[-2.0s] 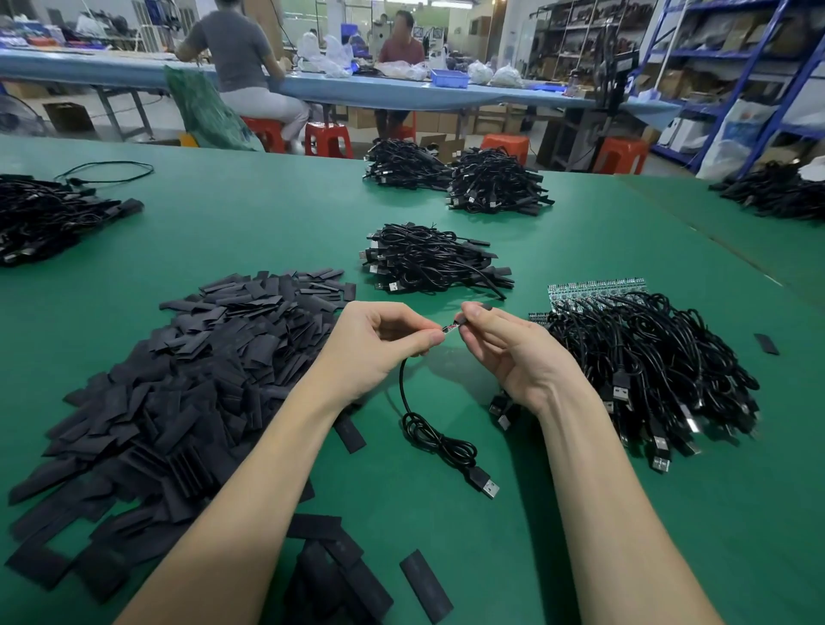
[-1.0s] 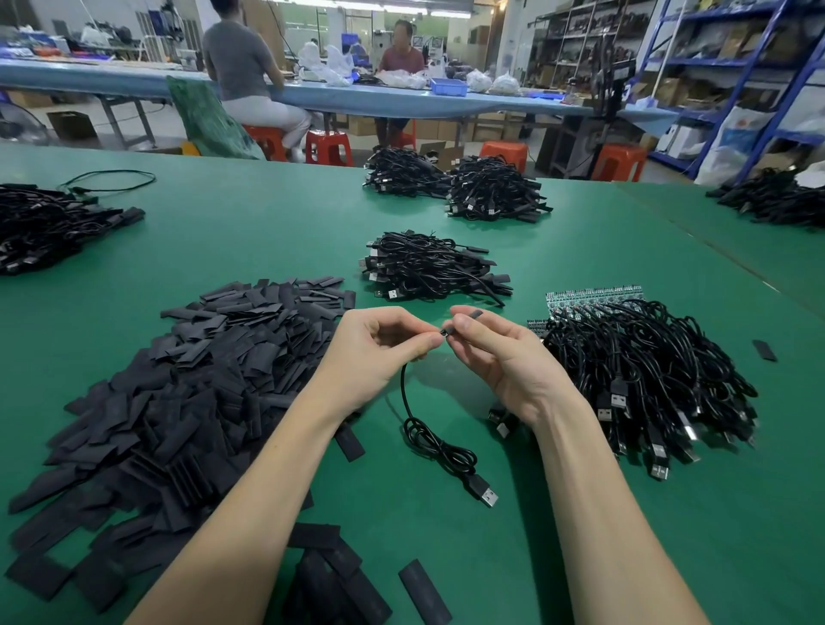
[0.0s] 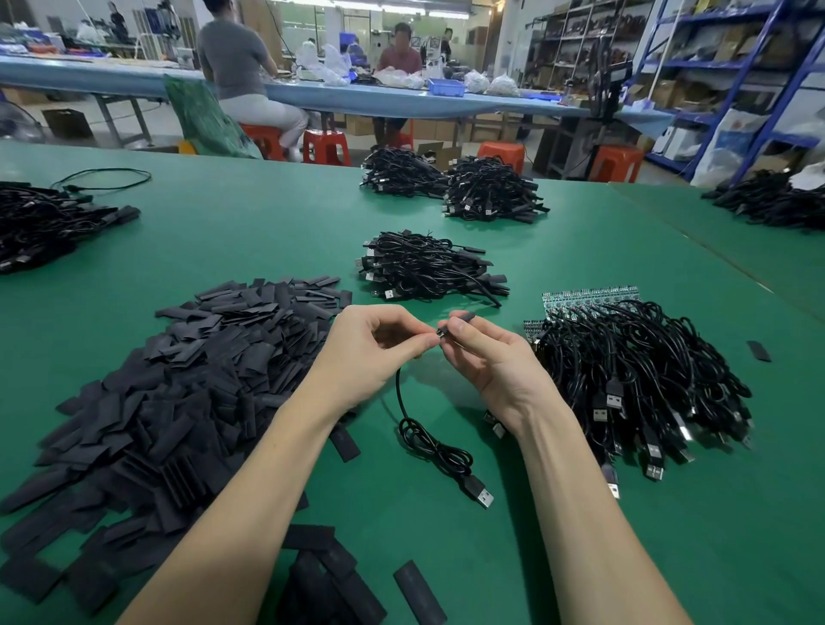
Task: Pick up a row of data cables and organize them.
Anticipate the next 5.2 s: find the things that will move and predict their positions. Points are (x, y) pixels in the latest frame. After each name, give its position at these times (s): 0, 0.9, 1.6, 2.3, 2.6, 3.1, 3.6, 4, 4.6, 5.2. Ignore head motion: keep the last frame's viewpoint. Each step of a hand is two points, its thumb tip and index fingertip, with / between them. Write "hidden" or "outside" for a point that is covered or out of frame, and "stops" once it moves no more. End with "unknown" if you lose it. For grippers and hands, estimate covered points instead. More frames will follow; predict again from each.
black protective sleeve: (459, 322) (456, 324) (456, 323) (451, 328) (448, 328) (446, 316) stops
right hand: (450, 326)/(449, 319) (447, 331)/(442, 321) (447, 328)/(441, 324) (440, 336)/(434, 332) (436, 336)/(430, 332) (441, 311)/(450, 287) (445, 309)/(448, 291) (439, 313)/(447, 289) (440, 310)/(446, 291) (432, 314)/(444, 293)

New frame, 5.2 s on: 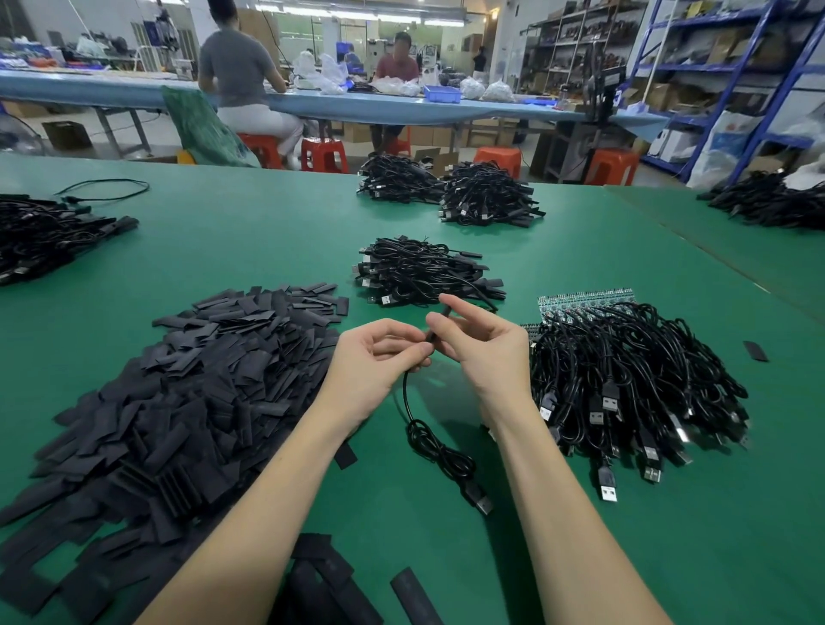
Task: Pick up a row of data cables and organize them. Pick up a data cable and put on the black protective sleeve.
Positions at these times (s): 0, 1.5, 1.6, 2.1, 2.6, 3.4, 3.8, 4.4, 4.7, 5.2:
black coiled USB cable: (436, 447) (452, 271) (453, 270) hidden hidden hidden hidden hidden hidden hidden
row of USB cables on a circuit board strip: (611, 349) (611, 349) (611, 349) (611, 349) (619, 319) (524, 272) (505, 261) (439, 273) (435, 303) (414, 406)
left hand: (428, 352)/(423, 341) (471, 264)/(468, 254) (464, 266)/(462, 255) (539, 266)/(530, 272) (586, 283)/(577, 291) (495, 195)/(494, 191) (462, 183)/(463, 180) (398, 175)/(397, 175) (396, 204)/(401, 204) (389, 334)/(379, 342)
right hand: (427, 320)/(439, 298) (446, 319)/(448, 314) (447, 320)/(446, 318) (497, 338)/(504, 342) (546, 325)/(548, 333) (592, 204)/(612, 219) (628, 220)/(581, 291) (549, 285)/(526, 329) (565, 228)/(479, 272) (485, 340)/(462, 320)

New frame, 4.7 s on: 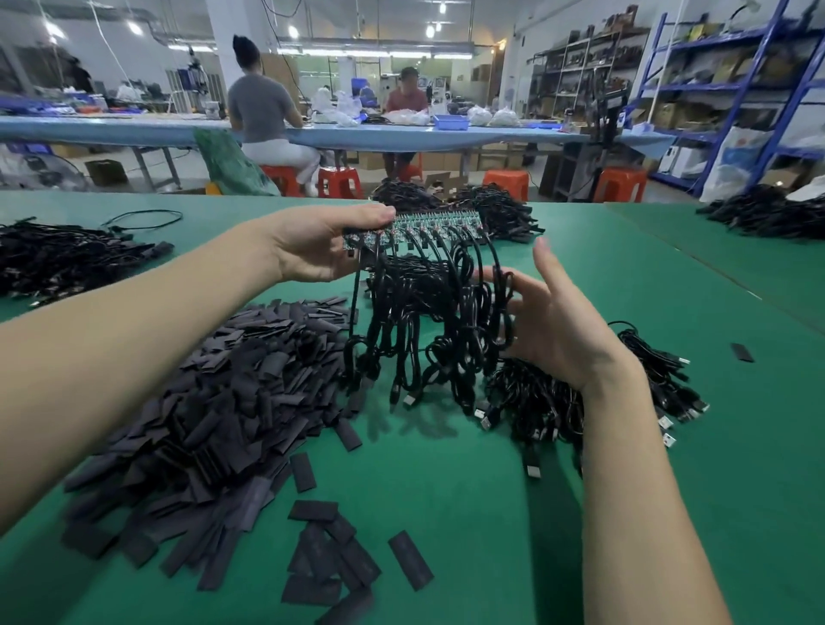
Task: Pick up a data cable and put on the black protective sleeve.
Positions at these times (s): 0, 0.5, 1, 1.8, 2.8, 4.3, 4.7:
row of USB cables on a circuit board strip: (425, 303) (414, 400) (406, 415) (419, 410) (409, 422) (416, 445) (416, 445)
black coiled USB cable: hidden hidden (474, 420) (474, 418) (477, 425) (472, 406) (465, 399)
left hand: (392, 223)/(396, 222) (391, 335)/(383, 343) (403, 344)/(390, 357) (422, 292)/(403, 339) (439, 326)/(435, 337) (439, 337)/(435, 327) unknown
right hand: (533, 238)/(465, 278) (478, 341)/(457, 324) (511, 322)/(513, 314) (429, 331)/(432, 339) (437, 339)/(435, 341) (372, 280)/(375, 278) (295, 356)/(292, 346)

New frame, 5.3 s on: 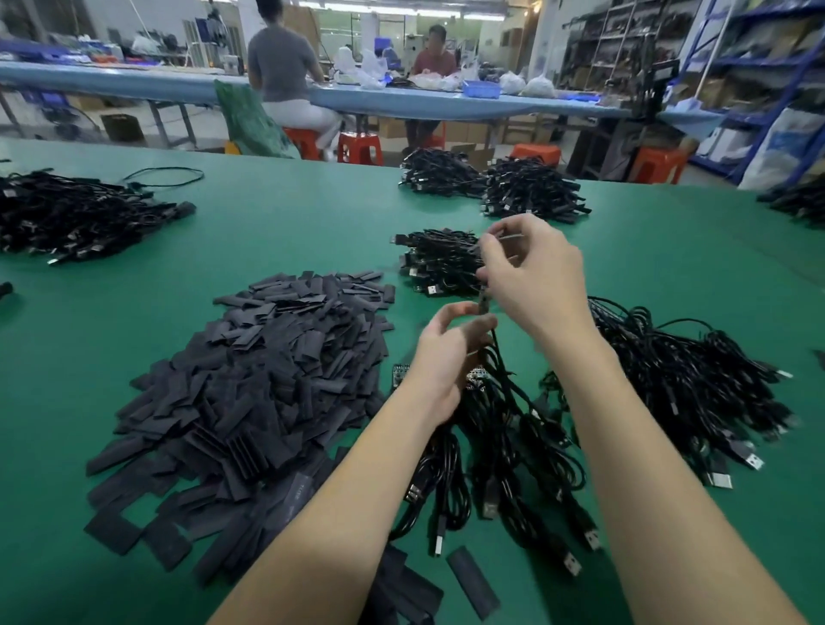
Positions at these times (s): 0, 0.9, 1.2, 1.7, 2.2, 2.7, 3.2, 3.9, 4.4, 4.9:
black coiled USB cable: (505, 380) (491, 369) (490, 367) (487, 367) (488, 371) (494, 381) (504, 383) (504, 385) (499, 379) (495, 378)
black protective sleeve: (505, 245) (521, 294) (545, 279) (543, 285) (543, 288) (541, 313) (544, 309) (531, 320) (511, 310) (513, 304)
left hand: (488, 328)/(482, 312) (500, 322)/(494, 307) (501, 325)/(504, 312) (498, 328)/(502, 314) (498, 331)/(502, 319) (513, 341)/(510, 323) (518, 333)/(520, 323) (521, 344)/(512, 330) (510, 331)/(499, 321) (503, 332)/(493, 325)
right hand: (485, 235)/(483, 240) (519, 294)/(519, 284) (543, 284)/(536, 282) (539, 290)/(534, 288) (540, 297)/(535, 289) (538, 319)/(531, 316) (541, 310)/(533, 310) (521, 322)/(516, 329) (515, 301)/(517, 282) (514, 301)/(519, 285)

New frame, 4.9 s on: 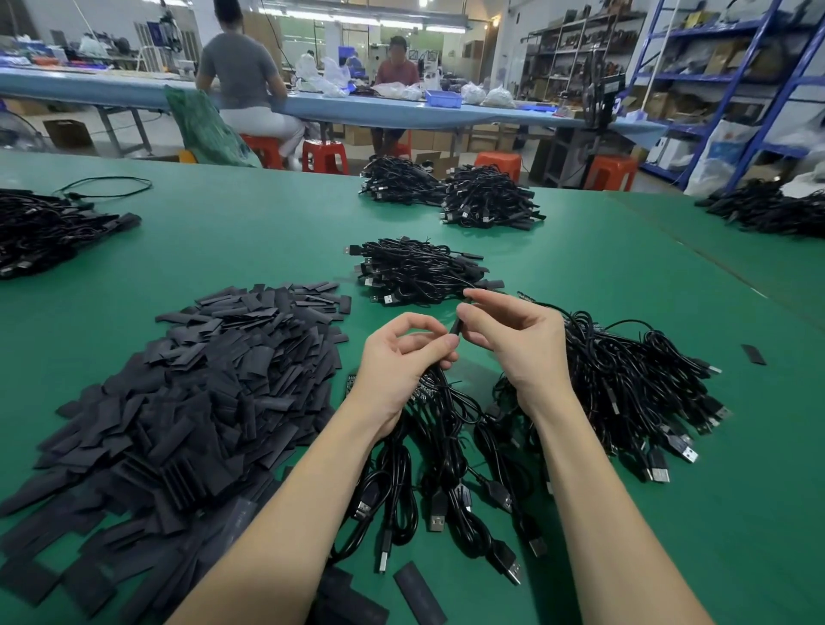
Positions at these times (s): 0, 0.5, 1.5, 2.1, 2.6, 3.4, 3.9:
row of USB cables on a circuit board strip: (420, 457) (420, 457) (420, 457) (420, 457) (409, 448) (407, 451) (414, 474)
black coiled USB cable: (438, 389) (463, 366) (450, 290) (445, 290) (445, 290) hidden hidden
black protective sleeve: (462, 313) (484, 292) hidden hidden hidden hidden hidden
black coiled USB cable: hidden hidden (499, 465) (499, 465) (497, 441) (491, 441) (494, 393)
left hand: (454, 341)/(443, 334) (481, 359)/(468, 342) (431, 302)/(447, 289) (446, 298)/(432, 304) (441, 348)/(430, 359) (448, 343)/(443, 342) (459, 317)/(452, 315)
right hand: (462, 310)/(467, 294) (483, 293)/(487, 272) (451, 336)/(447, 341) (451, 361)/(442, 362) (434, 365)/(437, 361) (446, 345)/(455, 352) (467, 300)/(469, 306)

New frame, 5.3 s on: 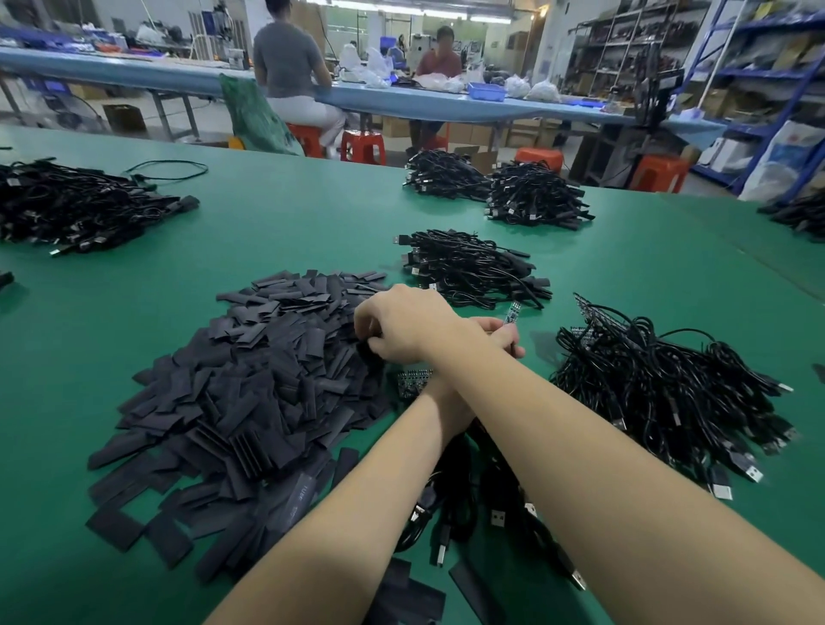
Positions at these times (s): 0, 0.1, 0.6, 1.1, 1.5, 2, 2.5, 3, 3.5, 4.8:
black coiled USB cable: hidden hidden hidden (531, 417) (516, 405) (521, 407) (513, 407) (513, 407) (528, 402) (505, 379)
black protective sleeve: hidden hidden (375, 315) (431, 270) (549, 278) (555, 285) (565, 301) (561, 299) (550, 291) (552, 298)
right hand: (378, 335)/(359, 335) (371, 335)/(359, 337) (366, 326)/(364, 313) (426, 283)/(424, 282) (535, 292)/(541, 270) (540, 297)/(550, 280) (557, 318)/(553, 302) (555, 316)/(548, 299) (540, 300)/(540, 292) (545, 304)/(539, 300)

